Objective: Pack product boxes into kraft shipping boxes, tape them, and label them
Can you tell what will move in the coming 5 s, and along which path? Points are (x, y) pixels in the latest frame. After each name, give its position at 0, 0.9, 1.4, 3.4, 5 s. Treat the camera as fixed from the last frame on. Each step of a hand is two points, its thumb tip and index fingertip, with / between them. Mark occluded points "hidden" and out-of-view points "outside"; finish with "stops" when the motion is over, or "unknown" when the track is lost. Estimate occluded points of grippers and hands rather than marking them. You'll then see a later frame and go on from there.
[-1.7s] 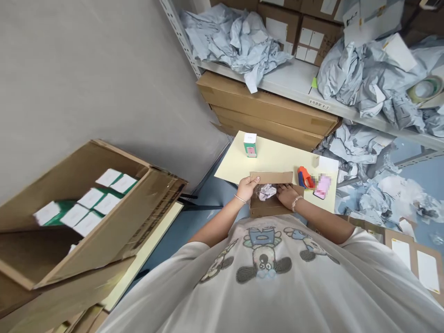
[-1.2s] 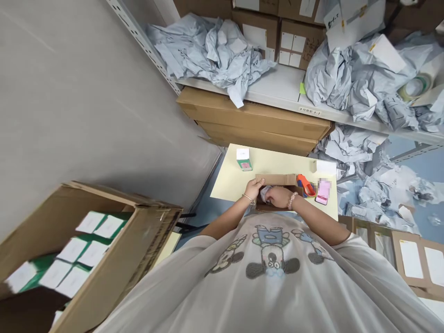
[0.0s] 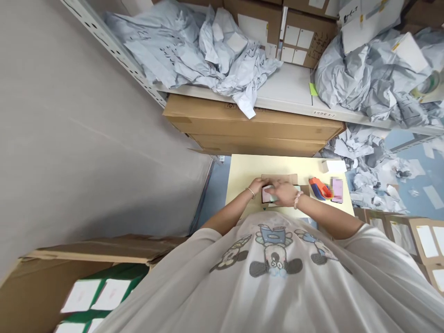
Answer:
small kraft shipping box: (281, 191) (282, 196) (279, 196) (286, 193) (298, 193)
left hand: (271, 178)/(270, 183) (273, 181)/(271, 183) (271, 183)/(273, 185) (277, 206)/(276, 189) (287, 182)/(287, 185)
right hand: (274, 201)/(266, 190) (279, 201)/(271, 192) (288, 193)/(286, 191) unknown

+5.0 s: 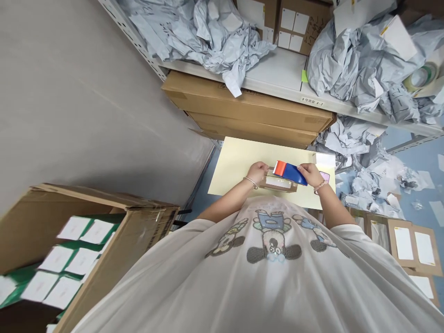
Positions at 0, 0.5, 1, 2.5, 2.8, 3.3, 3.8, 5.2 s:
orange and blue tape dispenser: (291, 172) (315, 182) (312, 183) (299, 184) (299, 184) (299, 185) (304, 183) (303, 171)
left hand: (265, 166)/(265, 169) (255, 175)/(255, 177) unknown
right hand: (296, 166)/(304, 176) (314, 180)/(326, 185) (310, 180)/(320, 186) (300, 182)/(301, 181) (300, 183)/(301, 181) (300, 182)/(301, 180) (305, 178)/(308, 185) (298, 179)/(292, 181)

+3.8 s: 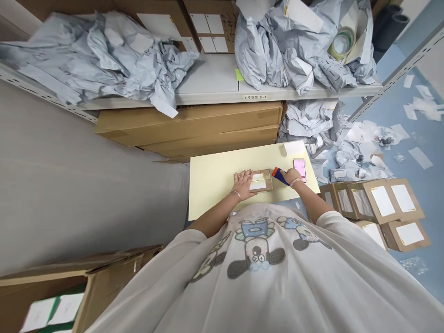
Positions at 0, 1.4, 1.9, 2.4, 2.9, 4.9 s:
small kraft shipping box: (257, 181) (257, 182) (243, 183) (246, 188) stops
orange and blue tape dispenser: (281, 176) (276, 165) (274, 165) (275, 165) (285, 183) (284, 203)
left hand: (256, 193)/(253, 171) (254, 194)/(253, 171) (235, 180)/(241, 175) (243, 183)/(246, 180) (259, 167)/(260, 167) (256, 175)/(254, 170)
right hand: (280, 172)/(286, 176) (274, 175)/(270, 178) (275, 172)/(272, 166) (275, 171)/(275, 171) (292, 179)/(296, 190) (287, 197)/(284, 202)

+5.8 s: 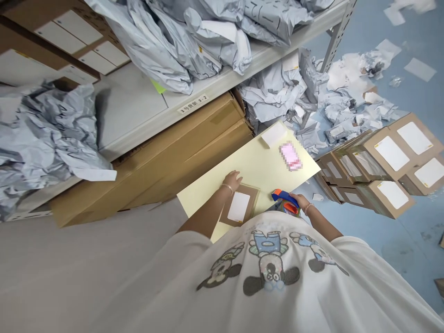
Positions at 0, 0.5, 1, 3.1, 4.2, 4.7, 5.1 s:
small kraft shipping box: (239, 205) (244, 194) (245, 179) (239, 179) (244, 174) (248, 178) (254, 178)
orange and blue tape dispenser: (286, 202) (285, 188) hidden (275, 197) (299, 197) (262, 201) (253, 224)
left hand: (242, 182)/(240, 177) (252, 211)/(250, 194) (264, 187)/(250, 172) (244, 168)/(222, 176) (256, 175)/(236, 155) (260, 188)/(250, 160) (269, 189)/(257, 162)
right hand: (288, 193)/(288, 199) (288, 182)/(286, 187) unknown

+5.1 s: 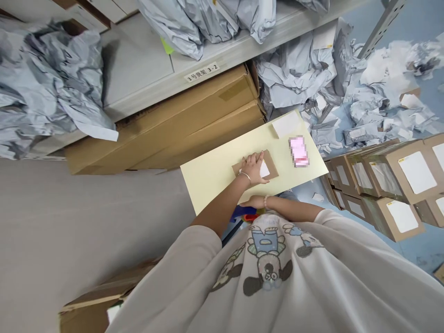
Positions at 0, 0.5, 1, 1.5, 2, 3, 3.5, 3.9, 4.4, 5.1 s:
small kraft shipping box: (256, 168) (248, 176) (248, 177) (248, 177) (244, 176) (251, 166) (249, 162) stops
orange and blue tape dispenser: (245, 214) (265, 152) (111, 51) (125, 53) stops
left hand: (269, 183)/(263, 152) (258, 194)/(253, 173) (212, 213)/(221, 212) (221, 190)/(227, 186) (222, 168)/(228, 172) (245, 152)/(242, 149) (237, 158)/(228, 152) (238, 163)/(229, 155) (274, 140)/(273, 131) (288, 132)/(289, 131)
right hand: (237, 195)/(247, 200) (262, 159)/(270, 159) (99, 57)/(112, 53) (234, 137)/(246, 134) (264, 173)/(261, 178) unknown

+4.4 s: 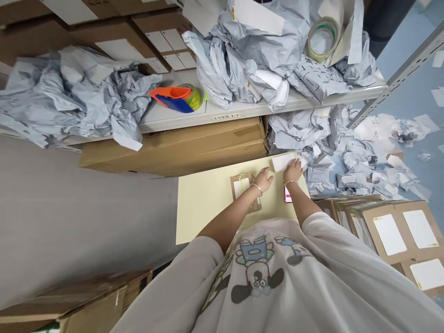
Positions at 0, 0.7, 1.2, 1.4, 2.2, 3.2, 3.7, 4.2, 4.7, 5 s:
white shipping label: hidden (282, 162) (283, 161) (287, 159) (282, 157) (263, 161) (240, 164) (246, 176) (251, 197) (243, 207)
left hand: (271, 176)/(272, 168) (285, 170)/(286, 169) (281, 172)/(284, 173) (282, 166)/(286, 167) (279, 160)/(280, 154) (258, 154)/(255, 162) (233, 160)/(232, 167) (237, 172)/(239, 178) (246, 186)/(241, 186) (246, 214)/(247, 212)
right hand: (289, 167)/(293, 157) (304, 178)/(307, 172) (296, 174)/(297, 165) (289, 168)/(288, 161) (284, 153)/(279, 151) (276, 159)/(279, 160) (284, 149)/(283, 150) (260, 175)/(263, 178) (256, 201)/(260, 199) (246, 213)/(250, 211)

